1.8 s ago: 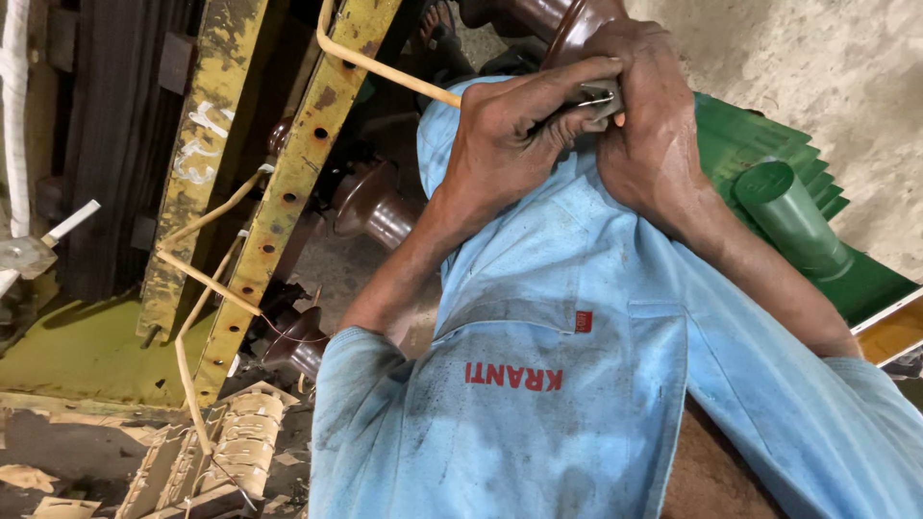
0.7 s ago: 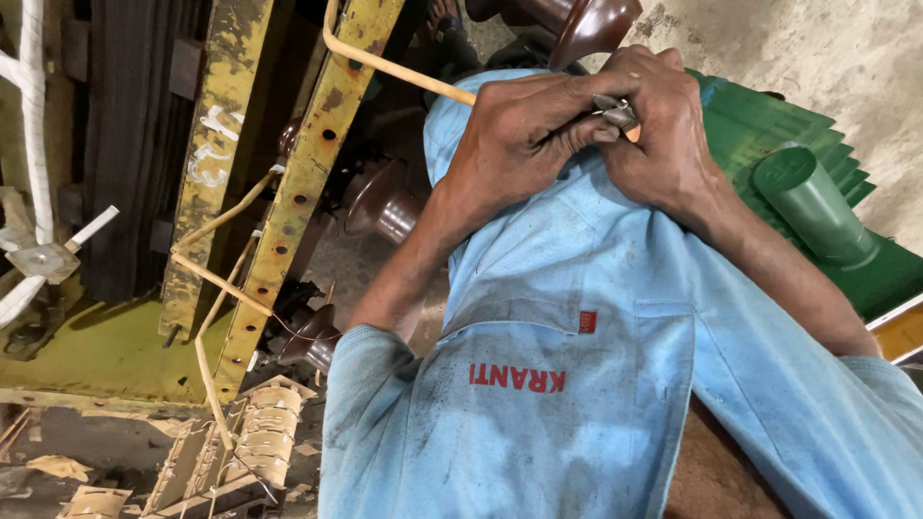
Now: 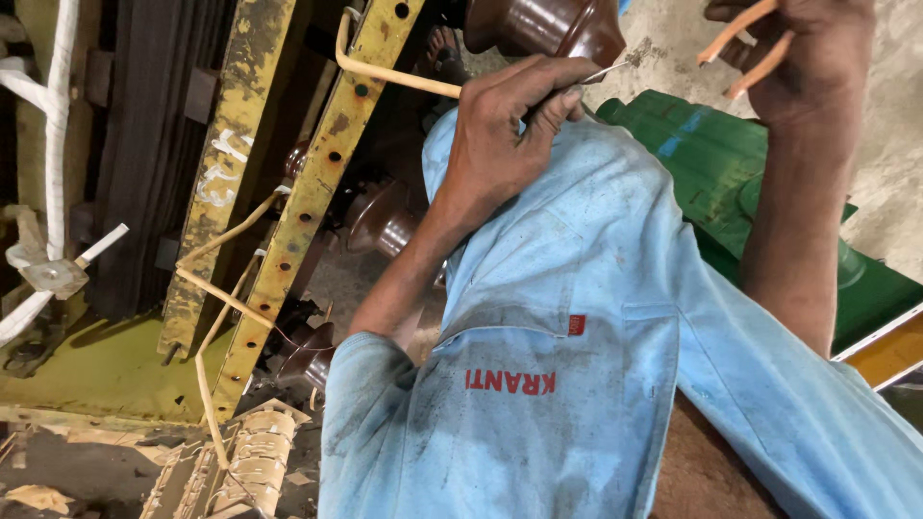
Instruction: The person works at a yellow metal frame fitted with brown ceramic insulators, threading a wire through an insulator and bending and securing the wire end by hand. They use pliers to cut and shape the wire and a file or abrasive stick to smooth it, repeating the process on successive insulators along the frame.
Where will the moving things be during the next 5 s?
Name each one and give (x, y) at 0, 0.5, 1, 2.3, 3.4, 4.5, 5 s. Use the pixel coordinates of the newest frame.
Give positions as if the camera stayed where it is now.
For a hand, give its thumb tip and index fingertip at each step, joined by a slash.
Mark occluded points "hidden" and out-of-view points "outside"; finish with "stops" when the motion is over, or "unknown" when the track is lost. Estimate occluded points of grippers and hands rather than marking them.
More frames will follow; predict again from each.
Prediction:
orange-handled needle-nose pliers: (756, 29) (674, 88) (623, 103) (609, 99) (601, 99) (617, 99) (617, 105)
paper-sleeved lead wire: (402, 79) (406, 87) (406, 88) (392, 90) (375, 90) (399, 89) (407, 85)
left hand: (577, 93)/(593, 61) (592, 102)/(601, 65) (579, 104)/(596, 74) (578, 101)/(587, 65) (569, 117)/(556, 75) (567, 103)/(568, 77) (571, 101)/(570, 75)
right hand: outside (664, 121)/(647, 77) (630, 115)/(621, 92) (602, 113)/(605, 95) (613, 129)/(597, 114) (614, 121)/(593, 111) (598, 122)/(592, 106)

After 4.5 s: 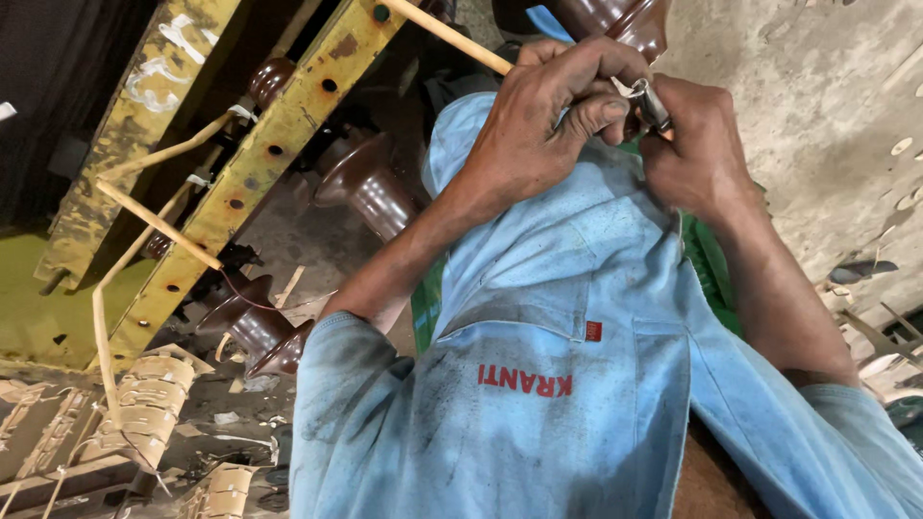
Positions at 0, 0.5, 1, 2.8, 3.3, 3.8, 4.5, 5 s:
orange-handled needle-nose pliers: (653, 110) (650, 115) (658, 106) (675, 162) (482, 209) (358, 272) (363, 243) (400, 244)
paper-sleeved lead wire: (448, 35) (458, 32) (465, 25) hidden hidden hidden hidden hidden
paper-sleeved lead wire: (159, 225) (159, 225) (159, 225) hidden (263, 225) (200, 293) (204, 285) (232, 280)
right hand: (643, 131)/(627, 115) (625, 128)/(625, 110) (632, 114)/(632, 110) (651, 190)/(644, 180) (491, 233)/(475, 225) (357, 278)/(353, 273) (358, 243)/(355, 240) (421, 271)/(405, 276)

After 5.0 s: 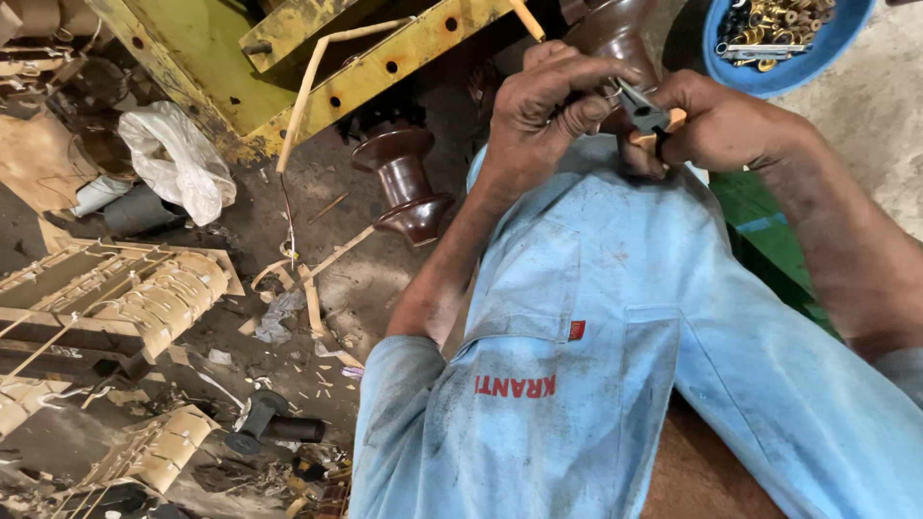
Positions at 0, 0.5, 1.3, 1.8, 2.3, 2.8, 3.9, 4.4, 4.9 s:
orange-handled needle-nose pliers: (649, 115) (663, 97) (681, 95) (700, 96) (712, 110) (700, 110) (824, 76) (739, 89) (611, 135)
paper-sleeved lead wire: (526, 19) (509, 19) (478, 9) (462, 8) (474, 10) (472, 5) hidden hidden hidden
left hand: (609, 107)/(622, 67) (627, 91)/(635, 56) (631, 83)/(633, 48) (628, 91)/(624, 55) (642, 107)/(637, 70) (652, 95)/(639, 62) (659, 112)/(656, 71) (389, 154)/(379, 140) (263, 172)/(227, 145)
right hand: (648, 162)/(631, 159) (657, 118)/(655, 110) (682, 118)/(657, 104) (700, 143)/(667, 132) (722, 141)/(695, 128) (690, 116)/(673, 100) (802, 126)/(771, 110) (711, 141)/(689, 121) (601, 179)/(567, 158)

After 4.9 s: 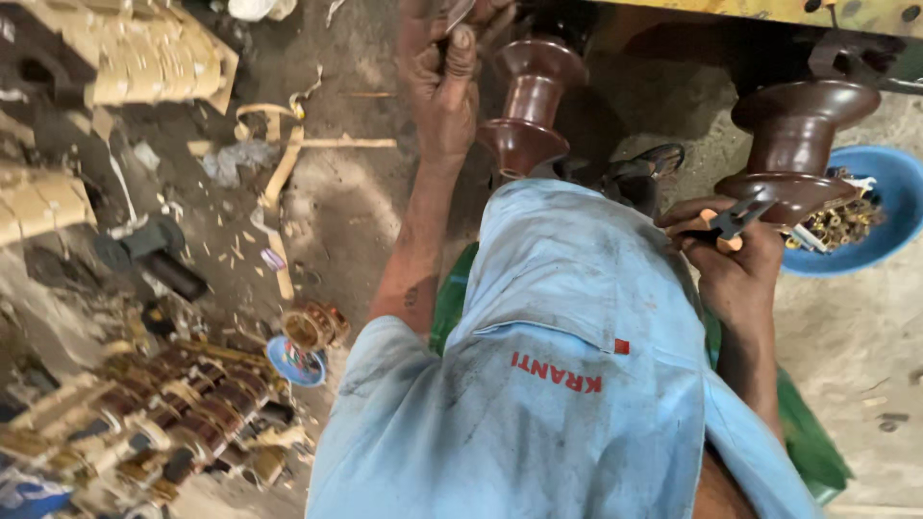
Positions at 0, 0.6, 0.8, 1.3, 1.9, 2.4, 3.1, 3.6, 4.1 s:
orange-handled needle-nose pliers: (728, 225) (587, 213) (591, 215) (617, 227) (623, 230) (580, 240) (613, 215) (594, 234) (578, 230)
paper-sleeved lead wire: hidden (538, 43) (546, 36) (561, 60) (566, 57) (548, 60) (537, 50) (537, 57) (526, 63)
left hand: (472, 37)/outside (563, 160)/(581, 147) (572, 166)/(587, 158) (578, 187)/(606, 185) (576, 182)/(605, 186) (565, 185)/(582, 172) (563, 167)/(582, 160) (551, 182)/(566, 170) (535, 192)/(558, 174)
right hand: (689, 251)/(681, 217) (568, 219)/(577, 193) (585, 229)/(599, 201) (606, 240)/(628, 211) (630, 218)/(635, 214) (561, 258)/(551, 242) (610, 219)/(621, 200) (586, 241)/(578, 223) (569, 229)/(566, 196)

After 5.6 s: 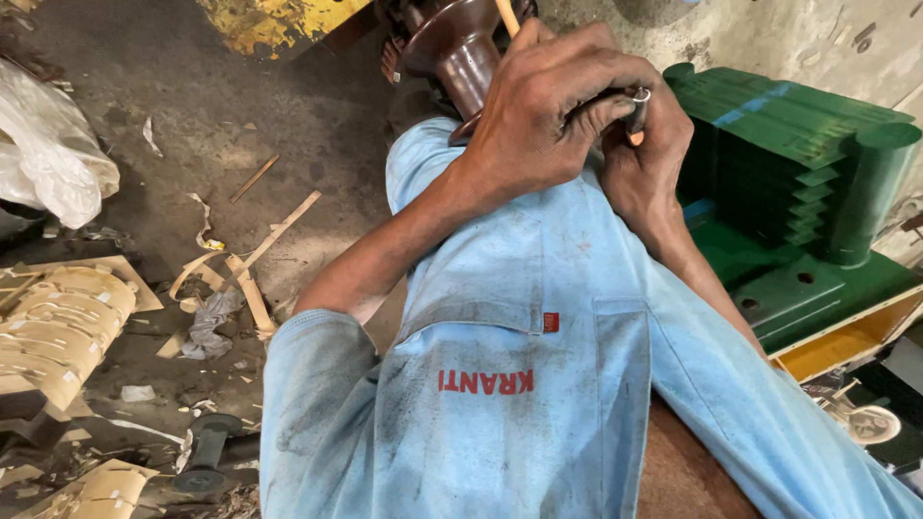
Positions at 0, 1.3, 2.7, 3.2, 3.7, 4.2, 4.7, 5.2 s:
orange-handled needle-nose pliers: (636, 120) (634, 135) (627, 154) (618, 149) (609, 142) (608, 136) (662, 180) (692, 194)
paper-sleeved lead wire: (506, 16) (509, 38) (527, 54) (524, 41) (523, 24) outside outside (787, 10)
left hand: (637, 109)/(653, 81) (617, 126)/(634, 101) (589, 127)/(641, 96) (614, 135)/(635, 108) (616, 133)/(631, 107) (624, 133)/(637, 104) (624, 137)/(657, 124) (695, 145)/(718, 130)
right hand: (610, 111)/(611, 90) (616, 141)/(603, 117) (626, 177)/(616, 160) (612, 170)/(602, 157) (611, 160)/(590, 142) (617, 155)/(598, 136) (629, 204)/(631, 183) (663, 199)/(671, 184)

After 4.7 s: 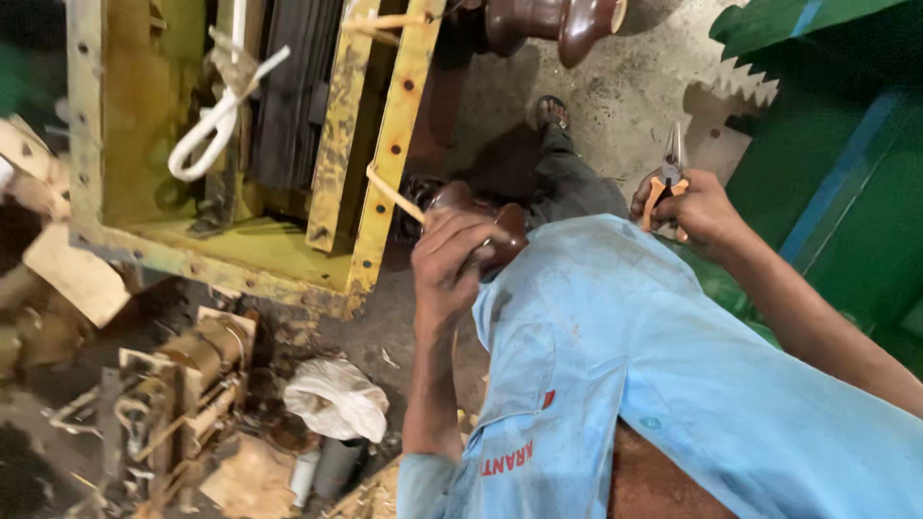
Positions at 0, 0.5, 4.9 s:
orange-handled needle-nose pliers: (669, 176) (730, 154) outside
paper-sleeved lead wire: (397, 196) (463, 165) hidden
left hand: (493, 244)/(497, 228) (524, 223)/(531, 204) outside
right hand: (658, 213)/(643, 199) (700, 180)/(697, 163) outside

